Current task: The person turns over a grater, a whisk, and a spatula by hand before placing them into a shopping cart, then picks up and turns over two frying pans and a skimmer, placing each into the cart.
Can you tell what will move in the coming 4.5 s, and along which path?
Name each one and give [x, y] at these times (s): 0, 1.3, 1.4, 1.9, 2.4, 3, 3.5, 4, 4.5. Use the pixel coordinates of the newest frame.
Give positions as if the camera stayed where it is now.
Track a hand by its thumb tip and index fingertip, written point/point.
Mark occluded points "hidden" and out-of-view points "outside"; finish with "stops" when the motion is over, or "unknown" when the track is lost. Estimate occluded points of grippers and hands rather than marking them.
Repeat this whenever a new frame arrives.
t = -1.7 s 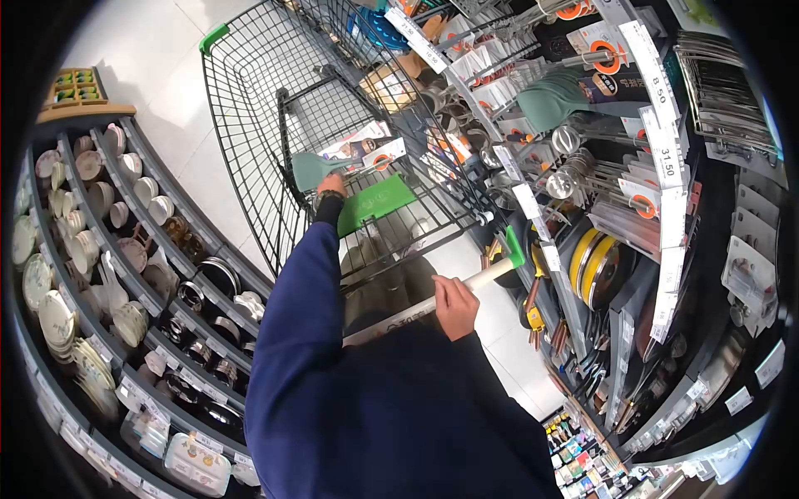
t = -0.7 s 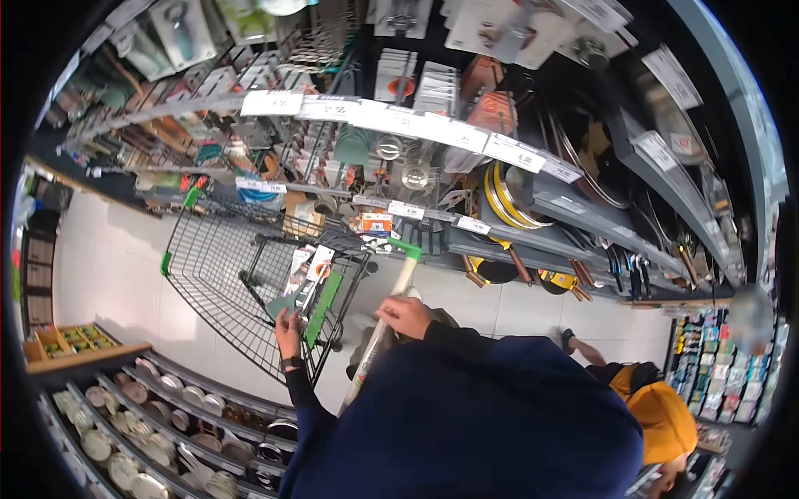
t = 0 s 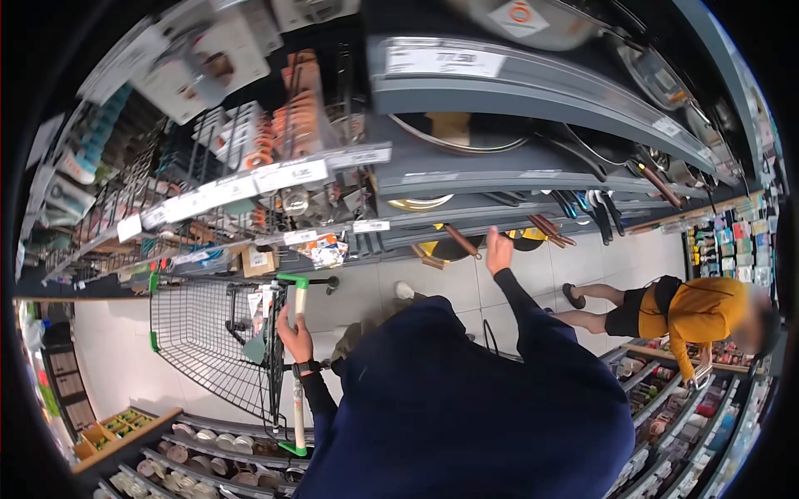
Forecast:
black frying pan with orange label: hidden hidden hidden [548, 195] [538, 230] [422, 284] [290, 342] [290, 352] [287, 352]
left hand: [297, 315]/[286, 306] [311, 311]/[294, 307] [312, 311]/[294, 307] [313, 312]/[293, 305] [316, 316]/[293, 306] [307, 332]/[286, 323] [245, 384]/[256, 370] [251, 386]/[257, 376] [251, 386]/[258, 376]
right hand: [491, 228]/[487, 243] [553, 195]/[562, 191] [556, 198]/[563, 198] [567, 232]/[575, 236] [571, 297]/[579, 304] [496, 343]/[512, 337] [380, 351]/[393, 335] [371, 346]/[379, 330] [366, 340]/[376, 325]

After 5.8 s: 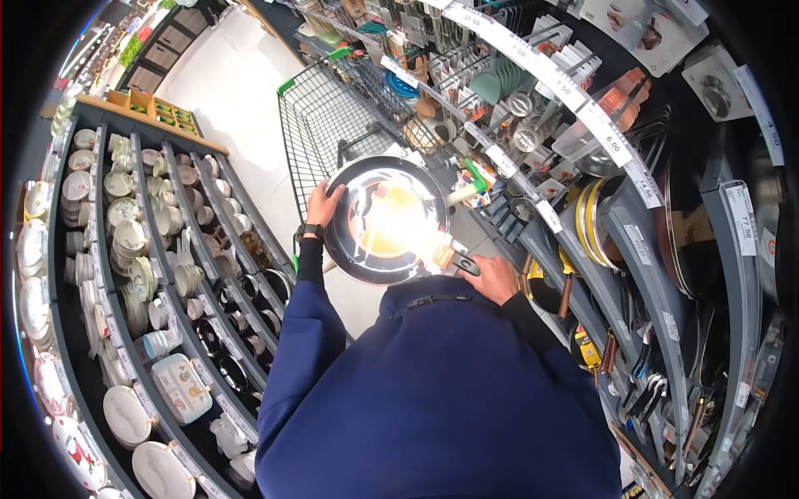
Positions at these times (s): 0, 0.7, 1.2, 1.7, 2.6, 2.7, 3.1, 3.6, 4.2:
left hand: [343, 187]/[332, 184] [350, 201]/[341, 193] [342, 202]/[347, 202] [337, 196]/[347, 199] [408, 208]/[379, 186] [407, 208]/[378, 186] [404, 205]/[374, 186] [420, 244]/[413, 223] [394, 250]/[368, 226]
right hand: [461, 272]/[474, 266] [476, 287]/[482, 273] [478, 283]/[485, 273] [475, 290]/[487, 291] [474, 294]/[483, 292] [473, 293]/[482, 291] [464, 286]/[481, 290] [455, 286]/[476, 287] [453, 288]/[471, 289]

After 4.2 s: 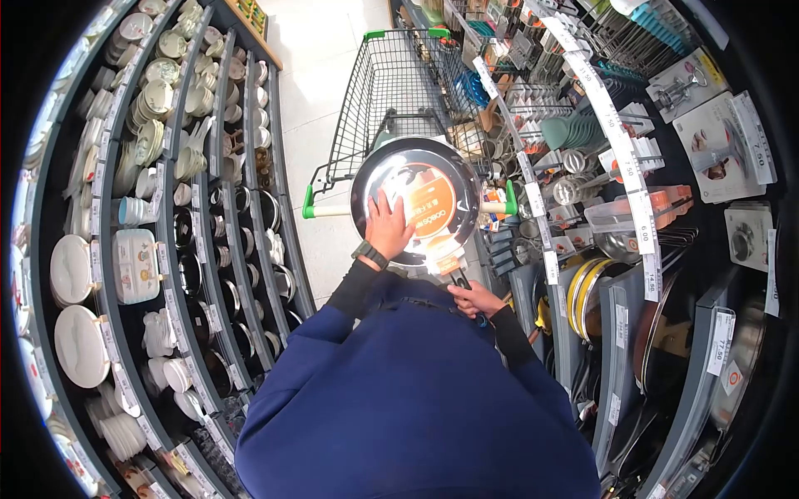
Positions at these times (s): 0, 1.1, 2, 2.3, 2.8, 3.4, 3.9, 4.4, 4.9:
black frying pan with orange label: [416, 201] [422, 191] [396, 203] [365, 193] [368, 172] [436, 93] [440, 81] [416, 93] [385, 75]
right hand: [450, 287]/[465, 296] [483, 295]/[491, 291] [466, 303]/[474, 298] [434, 280]/[442, 272] [406, 252]/[425, 252] [440, 206]/[440, 229] [475, 172]/[480, 193] [460, 170]/[474, 184] [409, 160]/[420, 173]

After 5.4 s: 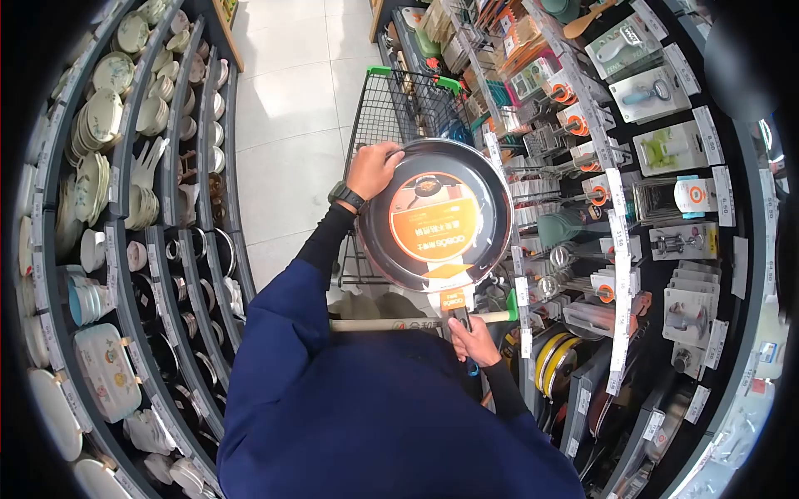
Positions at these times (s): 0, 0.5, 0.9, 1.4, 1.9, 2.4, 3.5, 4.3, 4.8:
black frying pan with orange label: [433, 216] [421, 217] [420, 191] [403, 158] [394, 139] [396, 131] stops
left hand: [401, 155]/[399, 151] [376, 175]/[372, 176] [353, 161]/[333, 149] [350, 172]/[345, 160] [353, 171]/[348, 159] [354, 171]/[349, 156] [355, 169]/[347, 155] [361, 165]/[349, 151] [378, 183]/[361, 152]
right hand: [451, 320]/[457, 332] [467, 281]/[478, 285] [460, 243]/[473, 248] [432, 183]/[446, 190] [426, 157]/[439, 161] [427, 149]/[437, 152] [426, 143]/[435, 146] [435, 229]/[438, 224] [461, 280]/[466, 275]

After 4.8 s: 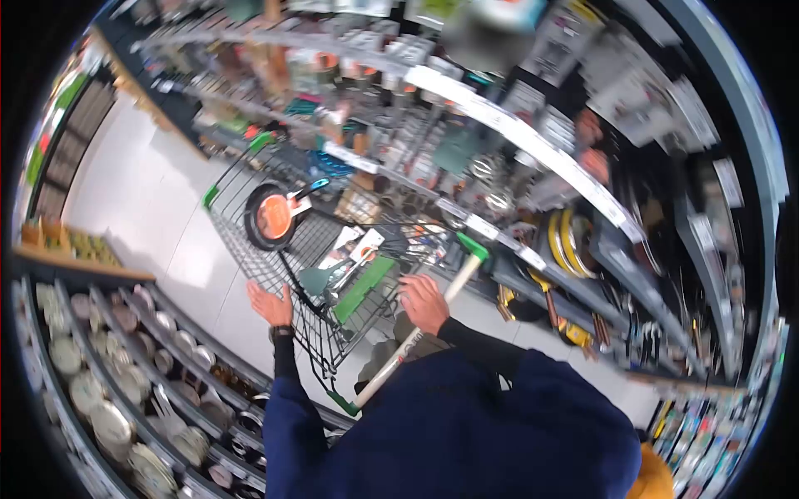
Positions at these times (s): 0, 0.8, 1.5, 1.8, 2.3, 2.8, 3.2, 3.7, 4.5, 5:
yellow frying pan with glass lid: [577, 242] [577, 242] [574, 262] [578, 251] [578, 273] [527, 326] [472, 345] [434, 345] [382, 312] [386, 312]
left hand: [286, 285]/[252, 281] [457, 308]/[453, 290] [557, 321]/[560, 310] [550, 332]/[550, 322] [543, 330]/[535, 316] [506, 322]/[501, 312] [439, 370]/[438, 355] [376, 364]/[379, 343] [342, 384]/[343, 359] [326, 382]/[338, 353]
right hand: [404, 299]/[403, 291] [601, 298]/[610, 290] [604, 288]/[608, 285] [604, 294]/[606, 292] [600, 323]/[604, 322] [578, 346]/[583, 343] [552, 342]/[558, 334] [528, 379]/[532, 378] [481, 398]/[492, 390] [475, 399]/[485, 392]

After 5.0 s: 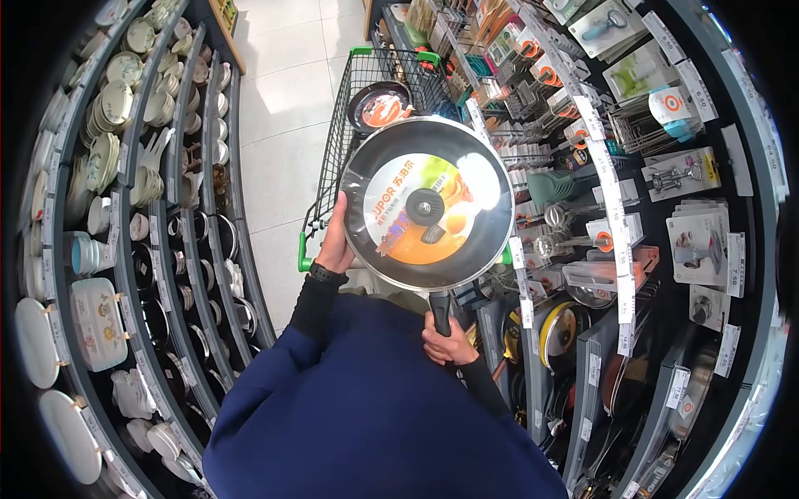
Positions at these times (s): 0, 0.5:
left hand: [341, 193]/[369, 189] [344, 177]/[377, 171]

